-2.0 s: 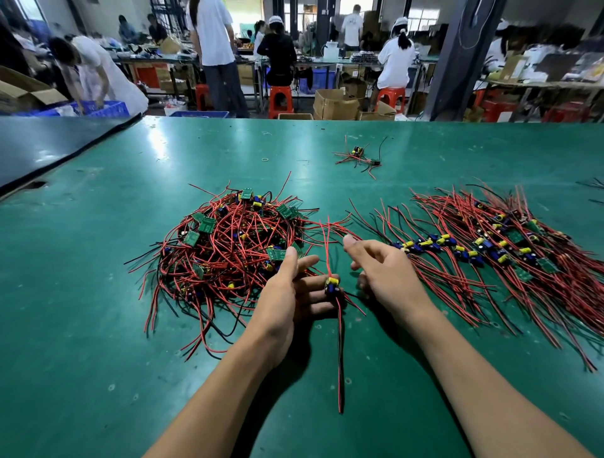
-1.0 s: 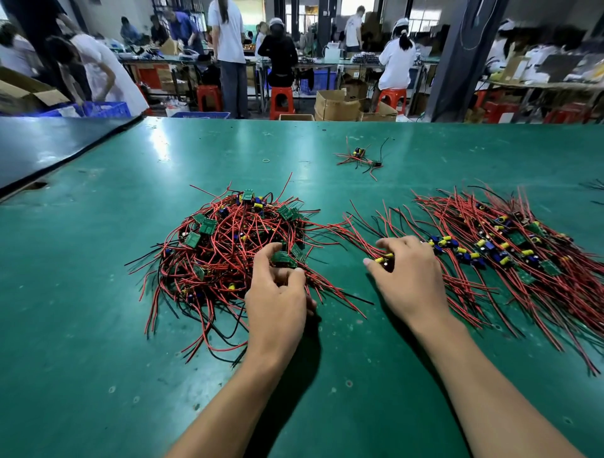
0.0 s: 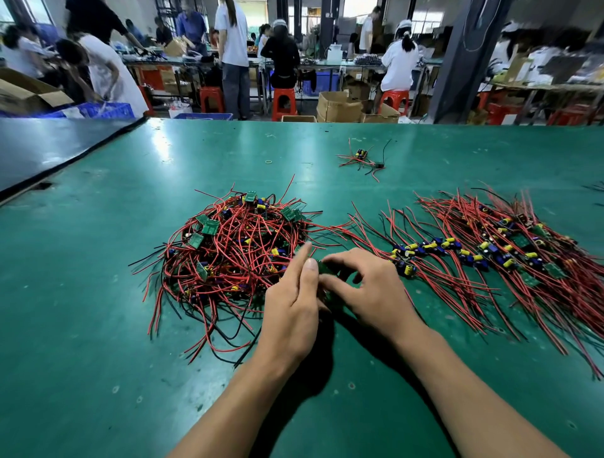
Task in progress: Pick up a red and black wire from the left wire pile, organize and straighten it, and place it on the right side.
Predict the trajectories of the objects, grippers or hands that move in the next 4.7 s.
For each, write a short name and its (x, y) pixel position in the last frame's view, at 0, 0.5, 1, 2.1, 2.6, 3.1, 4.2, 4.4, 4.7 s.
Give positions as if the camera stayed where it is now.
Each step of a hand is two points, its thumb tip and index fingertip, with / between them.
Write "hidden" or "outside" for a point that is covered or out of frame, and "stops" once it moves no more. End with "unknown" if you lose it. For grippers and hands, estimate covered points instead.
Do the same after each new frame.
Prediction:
small circuit board with red and black wires: (323, 272) (352, 242) (322, 281) (333, 291) (336, 293) (334, 304) (333, 305) stops
left hand: (309, 260)/(313, 238) (314, 259)/(326, 270) (318, 270)/(336, 272) (337, 279)/(346, 290) (332, 282)/(340, 290) (340, 288)/(347, 298) (337, 281)/(341, 293) (341, 285)/(344, 297) (342, 287)/(346, 300)
right hand: (320, 273)/(324, 260) (356, 235)/(333, 249) (322, 267)/(329, 281) (324, 273)/(326, 280) (330, 263)/(324, 272) (372, 238)/(366, 247) (339, 261)/(328, 268) (351, 253)/(338, 258) (359, 242)/(345, 246)

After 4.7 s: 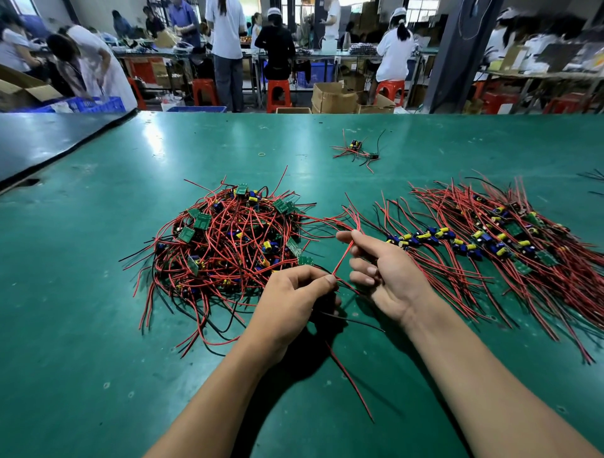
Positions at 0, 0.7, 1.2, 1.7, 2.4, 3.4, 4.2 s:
small circuit board with red and black wires: (326, 300) (323, 304) (318, 302) (318, 295) (326, 301) (296, 252) (333, 249)
left hand: (333, 278)/(337, 291) (334, 282)/(337, 293) (330, 282)/(331, 291) (324, 274)/(332, 279) (340, 284)/(346, 294) (285, 230)/(290, 235) (334, 286)/(329, 247)
right hand: (351, 233)/(336, 237) (357, 231)/(360, 227) (370, 223)/(370, 240) (321, 253)/(319, 261) (370, 223)/(363, 234) (298, 275)/(300, 282) (340, 233)/(356, 262)

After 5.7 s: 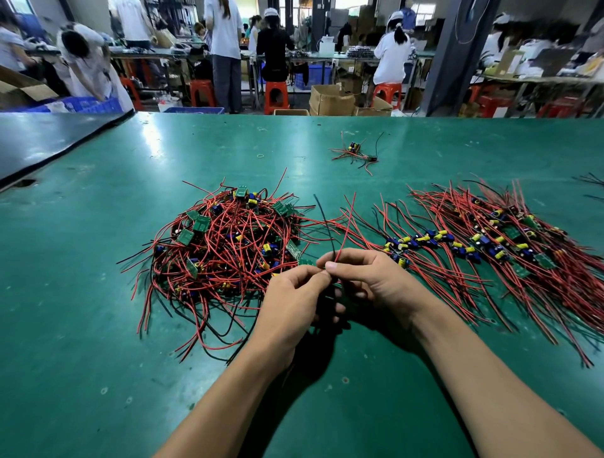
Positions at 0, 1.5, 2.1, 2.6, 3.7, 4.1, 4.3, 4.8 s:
small circuit board with red and black wires: (328, 294) (326, 307) (328, 313) (325, 284) (387, 244) stops
small circuit board with red and black wires: (305, 262) (305, 262) (305, 262) hidden (315, 277) (312, 276) (322, 265) (366, 230)
left hand: (328, 275)/(337, 281) (331, 284)/(334, 296) (343, 293)/(344, 303) (285, 242)/(322, 253) (311, 271)/(313, 267) (304, 262)/(309, 261) (307, 258)/(302, 262) (317, 267)/(302, 243)
right hand: (324, 267)/(317, 268) (331, 249)/(327, 264) (372, 228)/(371, 245) (342, 232)/(336, 244) (321, 277)/(314, 256) (316, 281)/(309, 270) (327, 265)/(321, 261) (366, 231)/(359, 230)

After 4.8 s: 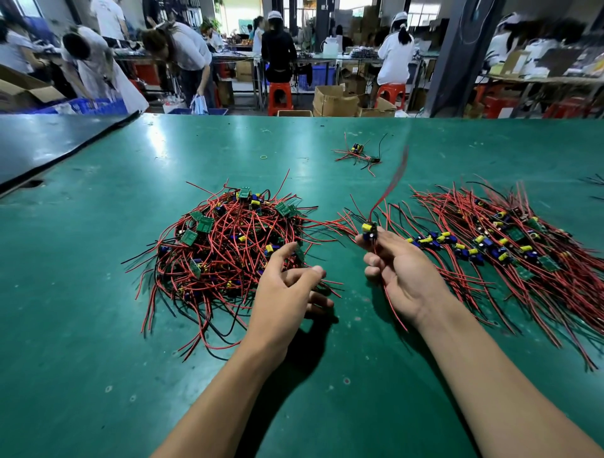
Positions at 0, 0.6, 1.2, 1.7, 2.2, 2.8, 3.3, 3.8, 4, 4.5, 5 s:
small circuit board with red and black wires: (369, 231) (322, 277) (325, 290) (323, 289) (326, 300) (328, 307) (328, 307) (328, 307) (330, 309) (319, 280) (299, 256)
left hand: (319, 268)/(304, 243) (318, 266)/(325, 271) (324, 277)/(330, 280) (323, 274)/(334, 282) (330, 283)/(340, 299) (332, 286)/(338, 303) (333, 289)/(338, 304) (333, 288)/(343, 303) (337, 292)/(344, 307) (319, 261)/(327, 268) (295, 238)/(306, 245)
right hand: (368, 232)/(362, 231) (321, 269)/(323, 278) (324, 268)/(323, 274) (323, 264)/(323, 270) (334, 256)/(331, 256) (361, 236)/(364, 240) (369, 228)/(368, 236) (340, 244)/(333, 258) (368, 227)/(360, 246) (357, 233)/(343, 253) (306, 261)/(312, 279)

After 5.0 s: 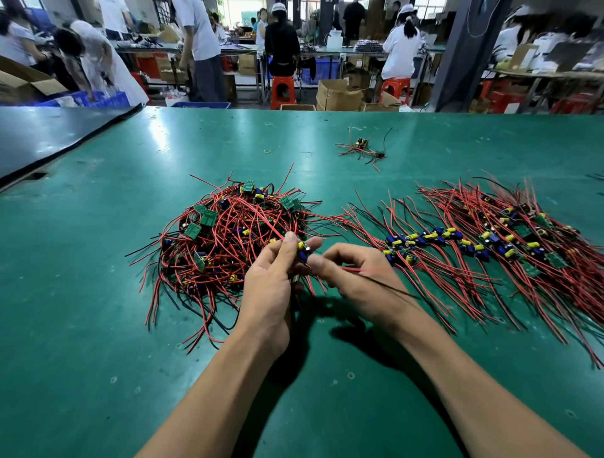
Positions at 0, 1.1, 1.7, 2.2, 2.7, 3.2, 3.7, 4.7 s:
small circuit board with red and black wires: (303, 250) (347, 280) (337, 291) (341, 301) (333, 300) (333, 301) (336, 309) (336, 273)
left hand: (299, 232)/(309, 239) (344, 272)/(350, 265) (338, 280)/(349, 282) (345, 288)/(356, 296) (334, 285)/(350, 286) (339, 285)/(351, 296) (347, 293)/(356, 305) (295, 234)/(335, 242)
right hand: (309, 255)/(316, 273) (337, 259)/(328, 257) (324, 262)/(313, 266) (353, 235)/(354, 243) (318, 270)/(310, 275) (341, 239)/(341, 255) (378, 221)/(378, 240) (313, 279)/(319, 256)

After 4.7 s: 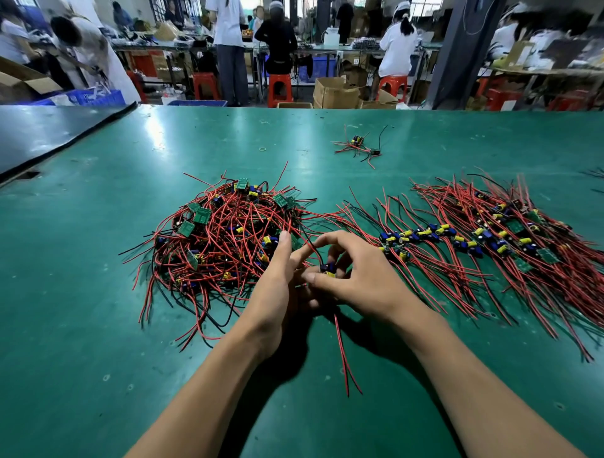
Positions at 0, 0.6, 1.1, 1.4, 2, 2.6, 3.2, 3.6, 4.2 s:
small circuit board with red and black wires: (329, 270) (354, 255) (373, 244) (385, 237) stops
small circuit board with red and black wires: (295, 243) (295, 243) (298, 255) (317, 259) (364, 221) (344, 239) (325, 274) (335, 257) (328, 276)
left hand: (288, 231)/(329, 239) (310, 264)/(301, 237) (310, 264)/(304, 237) (311, 264)/(318, 245) (313, 255)/(314, 260) (321, 244)/(335, 256) (328, 260)/(336, 271) (333, 258)/(338, 267) (334, 267)/(344, 273)
right hand: (307, 276)/(313, 253) (341, 241)/(343, 227) (340, 256)/(339, 237) (322, 268)/(315, 239) (367, 220)/(364, 211) (344, 246)/(332, 230) (320, 253)/(319, 244) (343, 223)/(339, 235) (322, 244)/(338, 258)

